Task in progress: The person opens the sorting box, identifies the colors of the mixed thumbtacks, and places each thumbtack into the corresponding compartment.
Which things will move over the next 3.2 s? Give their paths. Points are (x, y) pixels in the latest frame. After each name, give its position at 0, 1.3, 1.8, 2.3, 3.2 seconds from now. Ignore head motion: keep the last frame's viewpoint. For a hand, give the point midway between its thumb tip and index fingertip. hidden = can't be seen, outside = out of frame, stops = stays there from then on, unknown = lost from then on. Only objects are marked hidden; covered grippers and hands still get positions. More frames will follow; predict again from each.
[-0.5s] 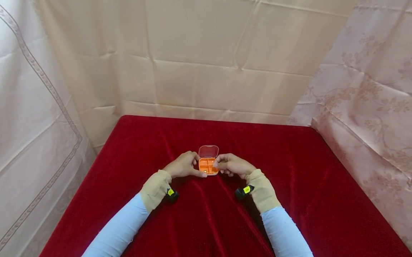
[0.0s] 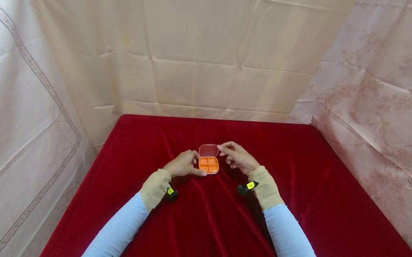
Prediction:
small orange sorting box with clear hinged lid: (209, 164) (209, 166) (209, 166) (209, 166) (230, 156)
right hand: (220, 148) (214, 163) (214, 166) (212, 167) (231, 158)

